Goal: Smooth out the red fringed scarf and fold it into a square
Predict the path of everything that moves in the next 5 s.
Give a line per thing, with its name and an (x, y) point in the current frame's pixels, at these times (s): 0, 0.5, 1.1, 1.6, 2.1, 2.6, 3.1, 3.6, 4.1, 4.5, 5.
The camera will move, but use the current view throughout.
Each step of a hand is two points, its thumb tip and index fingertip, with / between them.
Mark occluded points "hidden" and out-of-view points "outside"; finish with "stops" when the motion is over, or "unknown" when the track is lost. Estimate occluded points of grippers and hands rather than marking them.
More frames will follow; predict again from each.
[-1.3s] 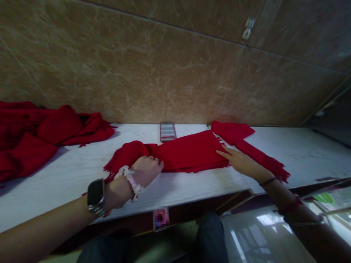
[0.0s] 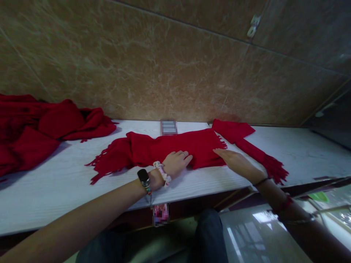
left hand: (185, 163)/(191, 158) (186, 169)/(189, 164) (196, 146)/(190, 137) stops
right hand: (226, 158)/(213, 153) (223, 162)/(213, 156) (210, 139)/(208, 135) (202, 142)/(201, 137) (205, 141)/(202, 139) (204, 141)/(199, 136) (206, 142)/(202, 137) (206, 136)/(202, 133) (207, 134)/(205, 134) (207, 136)/(208, 137) (210, 131)/(210, 133)

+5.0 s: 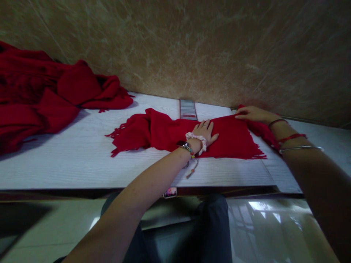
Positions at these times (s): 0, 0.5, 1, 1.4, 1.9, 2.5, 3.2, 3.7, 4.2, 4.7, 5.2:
left hand: (218, 134)/(212, 123) (218, 134)/(212, 123) (212, 134)/(211, 123) (211, 134)/(209, 122) (211, 136)/(213, 125) (208, 158)/(209, 143) (197, 152)/(200, 152) (197, 151)/(200, 152) (199, 153)/(199, 154) (200, 154)/(202, 155) (198, 160)/(206, 158)
right hand: (235, 118)/(234, 119) (227, 121)/(223, 117) (224, 127)/(221, 120) (222, 131)/(220, 123) (221, 132)/(220, 124) (219, 141)/(214, 135) (216, 153)/(212, 154) (224, 153)/(219, 153) (231, 152)/(225, 151) (237, 150)/(234, 156) (240, 154)/(232, 154)

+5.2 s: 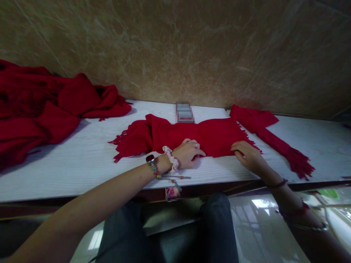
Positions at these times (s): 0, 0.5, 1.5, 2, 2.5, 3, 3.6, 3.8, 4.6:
left hand: (197, 159)/(205, 157) (202, 162)/(206, 157) (203, 165)/(205, 156) stops
right hand: (237, 151)/(229, 151) (222, 149)/(211, 147) (213, 135)/(207, 131) (213, 133)/(210, 126) (213, 123)/(211, 117) (213, 129)/(207, 122) (210, 127)/(205, 119) (221, 126)/(218, 121) (214, 127)/(212, 121)

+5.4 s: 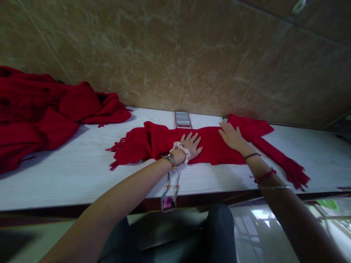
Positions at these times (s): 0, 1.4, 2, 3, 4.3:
red fringed scarf: (174, 139) (185, 149) (189, 142) (181, 142) (182, 153)
left hand: (201, 148)/(200, 138) (149, 126)/(148, 122) (129, 134)/(137, 123) (102, 122)/(111, 111) (134, 134)/(135, 129)
right hand: (219, 133)/(217, 125) (166, 127)/(164, 123) (164, 149)/(164, 142) (195, 141)/(199, 131) (165, 150)/(160, 139)

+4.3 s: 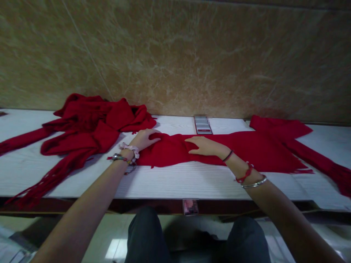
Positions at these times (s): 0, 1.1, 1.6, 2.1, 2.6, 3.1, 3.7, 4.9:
red fringed scarf: (204, 156) (208, 155) (206, 147) (206, 146) (205, 153) (212, 143) (205, 154) (202, 156)
left hand: (160, 139)/(160, 134) (167, 144)/(172, 132) (166, 140)/(171, 130) (154, 132)/(157, 120) (161, 132)/(172, 125) (159, 146)/(161, 129) (139, 156)/(148, 133) (132, 147)/(139, 126)
right hand: (188, 153)/(183, 143) (193, 156)/(184, 141) (198, 134)/(199, 138) (206, 128)/(206, 132) (195, 140)/(192, 136) (189, 156)/(184, 148) (199, 143)/(194, 140) (198, 145)/(192, 142)

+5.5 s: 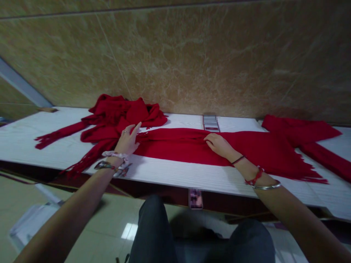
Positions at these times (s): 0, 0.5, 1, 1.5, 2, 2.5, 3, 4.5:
red fringed scarf: (207, 150) (205, 150) (208, 149) (209, 148) (208, 150) (209, 156) (206, 140) (208, 142)
left hand: (138, 141)/(140, 122) (131, 140)/(129, 124) (143, 142)/(140, 130) (142, 141)/(139, 129) (148, 142)/(149, 129) (149, 133)/(157, 127) (166, 151)/(171, 140) (168, 152)/(174, 152)
right hand: (207, 141)/(203, 142) (207, 141)/(202, 142) (210, 135)/(211, 131) (213, 135)/(211, 136) (208, 133)/(206, 134) (202, 153)/(198, 152) (199, 157)/(198, 159) (204, 161)/(199, 162)

